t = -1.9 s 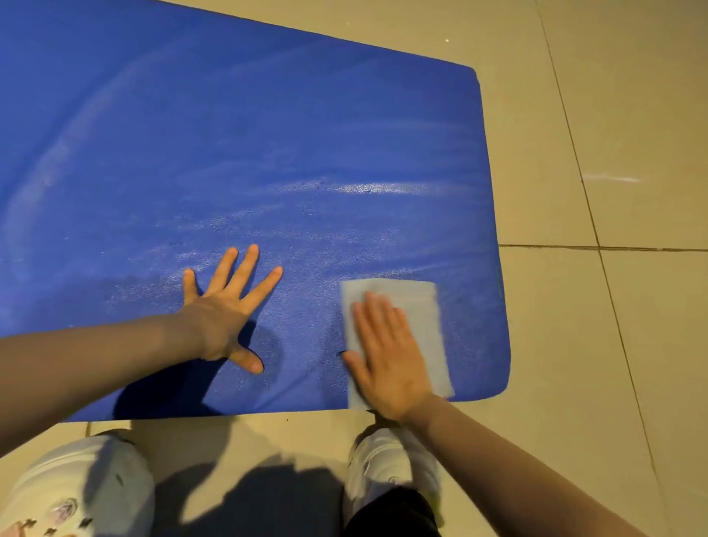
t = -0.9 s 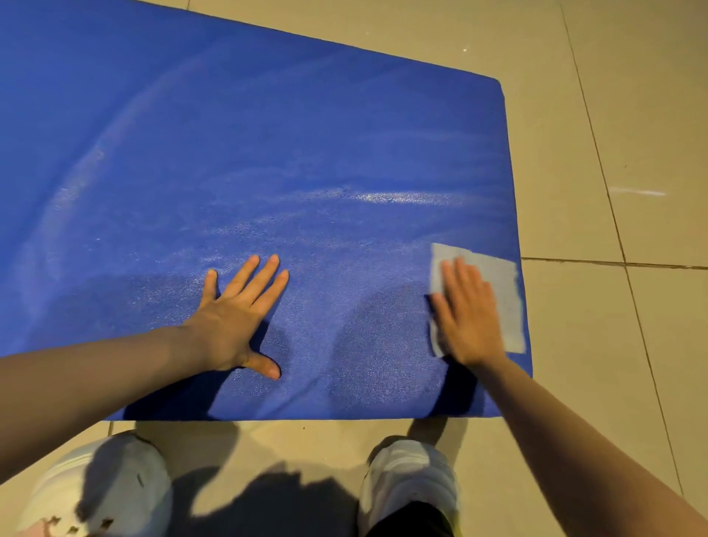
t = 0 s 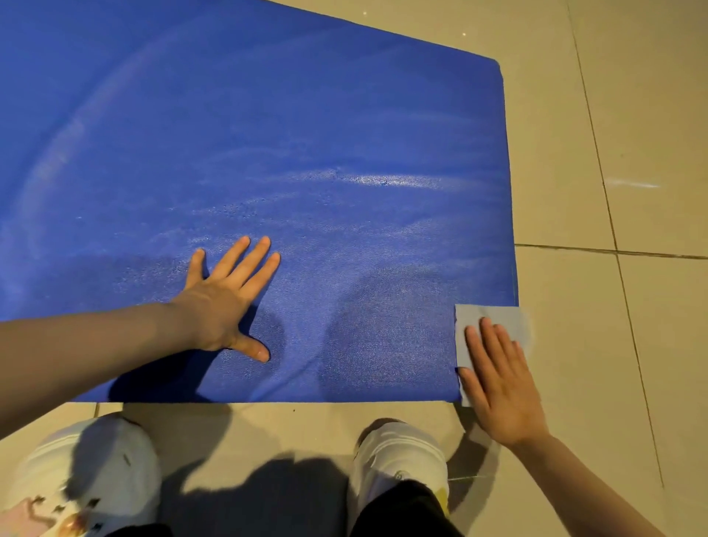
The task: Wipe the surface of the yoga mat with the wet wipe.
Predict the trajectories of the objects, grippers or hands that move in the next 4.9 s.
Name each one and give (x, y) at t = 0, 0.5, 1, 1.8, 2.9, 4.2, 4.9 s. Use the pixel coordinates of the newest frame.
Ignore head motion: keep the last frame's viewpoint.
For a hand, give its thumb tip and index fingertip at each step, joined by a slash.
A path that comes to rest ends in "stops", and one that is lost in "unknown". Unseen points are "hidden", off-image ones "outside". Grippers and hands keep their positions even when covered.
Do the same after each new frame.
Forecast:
white wet wipe: (492, 352) (461, 329) (499, 349) (476, 292) (407, 327) (472, 350) (417, 352)
left hand: (272, 363)/(270, 251) (271, 362)/(273, 252) (273, 362)/(273, 252) (273, 361)/(274, 251) (272, 359)/(275, 252) (266, 357)/(273, 253) (266, 369)/(284, 243)
right hand: (461, 364)/(468, 325) (432, 335)/(445, 299) (476, 355)/(478, 333) (439, 283)/(453, 258) (370, 355)/(368, 314) (436, 351)/(455, 318) (377, 377)/(376, 331)

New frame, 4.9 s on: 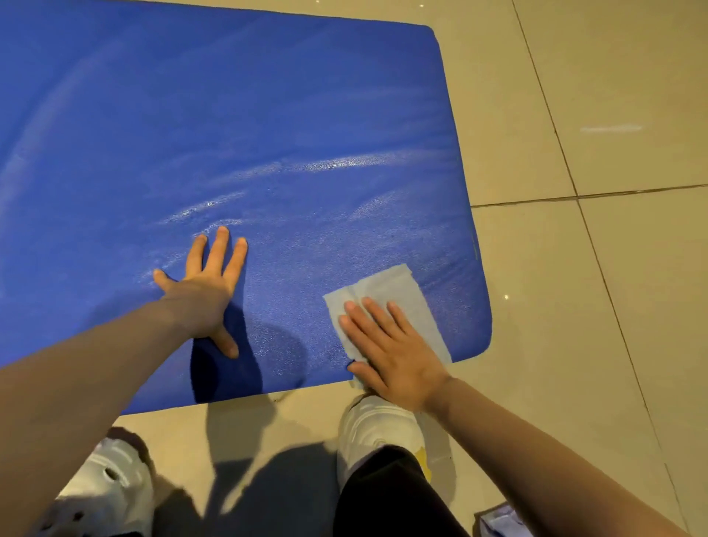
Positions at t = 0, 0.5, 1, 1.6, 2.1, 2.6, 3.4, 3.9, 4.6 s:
white wet wipe: (387, 326) (448, 292) (358, 232) (264, 164) (422, 172) (375, 175) (298, 132) (398, 68) (407, 56)
left hand: (241, 365)/(241, 242) (240, 365)/(237, 237) (243, 359)/(241, 235) (239, 361)/(240, 235) (237, 359)/(237, 234) (246, 356)/(239, 233) (238, 182)/(211, 165) (237, 182)/(207, 161) (234, 181)/(207, 159)
right hand: (351, 356)/(346, 312) (408, 287)/(434, 252) (320, 239)/(319, 211) (223, 168)/(227, 127) (393, 156)/(420, 139) (337, 178)/(348, 147) (256, 144)/(256, 114) (366, 50)/(395, 33) (390, 31)/(406, 22)

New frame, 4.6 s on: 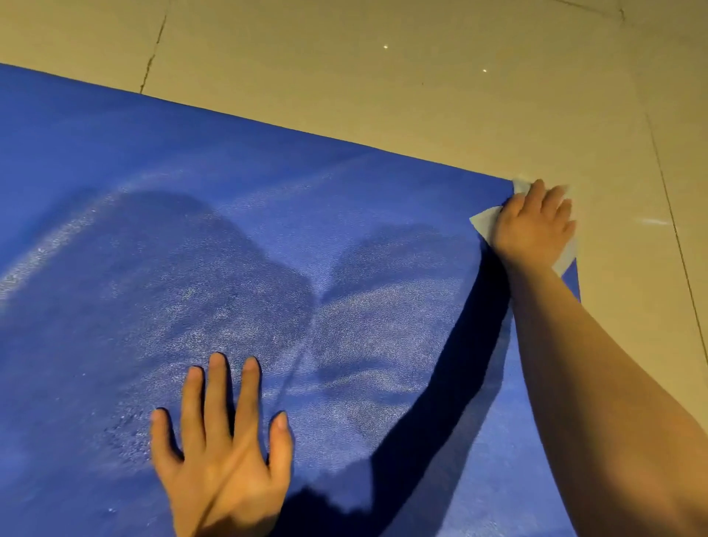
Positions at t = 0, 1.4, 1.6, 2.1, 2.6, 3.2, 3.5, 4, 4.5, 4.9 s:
white wet wipe: (529, 227) (468, 246) (561, 263) (389, 338) (478, 420) (564, 526) (425, 524) outside outside outside
right hand: (517, 196)/(536, 183) (429, 236)/(444, 200) (541, 247)/(559, 223) (337, 357)/(353, 297) (423, 394)/(457, 352) (529, 515)/(561, 465) (366, 518)/(400, 452) outside outside outside

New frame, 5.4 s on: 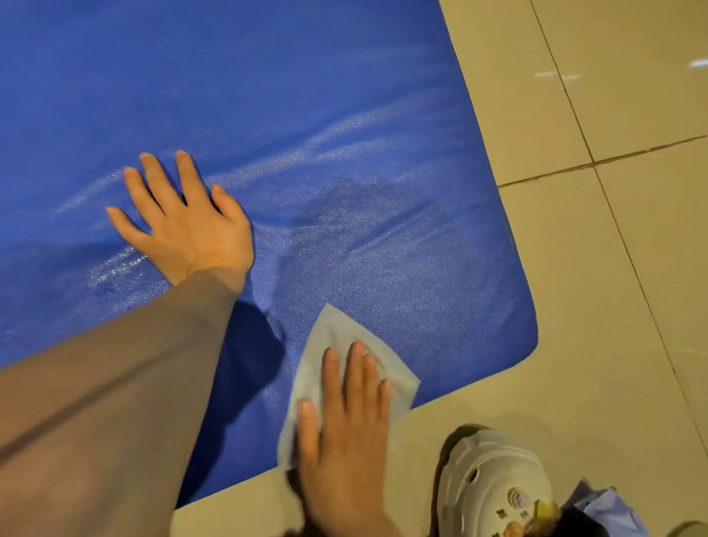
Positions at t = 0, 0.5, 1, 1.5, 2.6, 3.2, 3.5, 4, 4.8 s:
white wet wipe: (344, 387) (371, 215) (459, 137) (385, 104) (489, 301) (498, 321) (477, 314) (313, 309) (311, 310)
left hand: (209, 192)/(172, 157) (207, 190)/(171, 157) (205, 191)/(173, 160) (208, 191)/(173, 160) (211, 191)/(175, 158) (211, 190)/(173, 156) (208, 189)/(171, 155) (207, 189)/(171, 155) (351, 320)/(335, 276)
right hand: (309, 392)/(330, 348) (333, 198)/(356, 169) (436, 123)/(462, 103) (345, 114)/(350, 73) (468, 286)/(495, 268) (477, 310)/(511, 300) (439, 314)/(466, 294) (328, 302)/(338, 266) (396, 302)/(407, 266)

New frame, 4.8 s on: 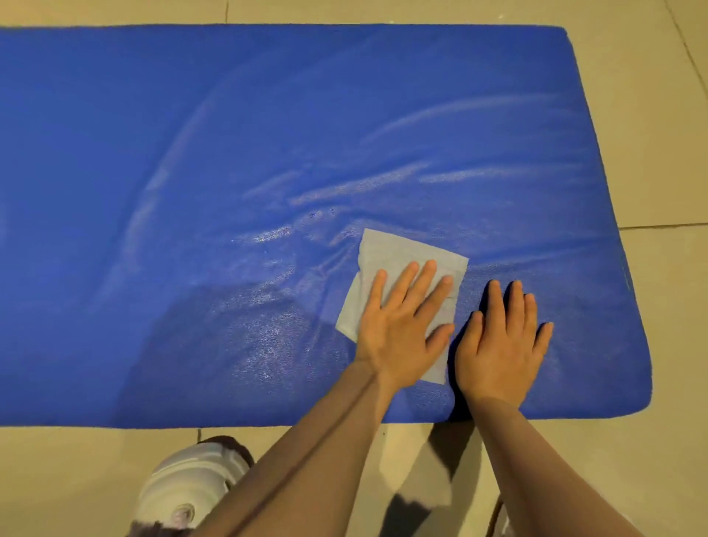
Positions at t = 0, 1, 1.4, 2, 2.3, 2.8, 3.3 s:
white wet wipe: (404, 302) (206, 332) (373, 249) (183, 242) (418, 261) (215, 175) (484, 206)
left hand: (437, 321)/(429, 280) (248, 312)/(216, 281) (409, 250)/(400, 217) (220, 220)/(191, 199) (450, 277)/(446, 242) (255, 165)/(237, 141) (509, 241)/(523, 206)

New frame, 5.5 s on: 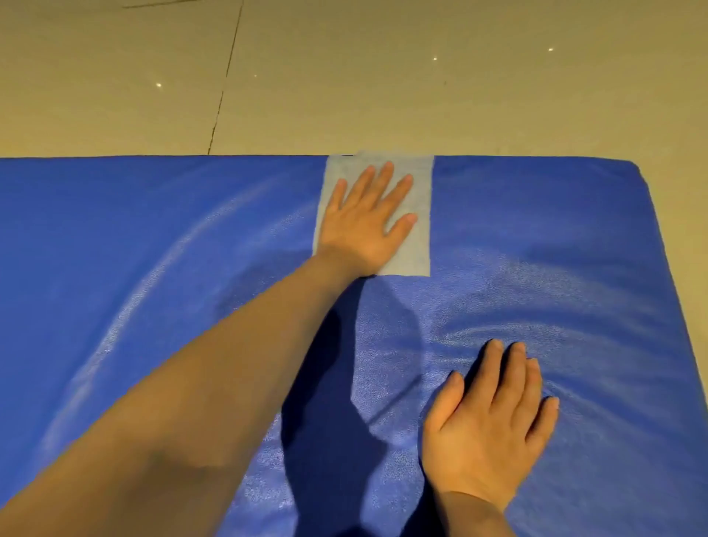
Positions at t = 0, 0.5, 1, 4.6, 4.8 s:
white wet wipe: (375, 215) hidden hidden (520, 219) hidden

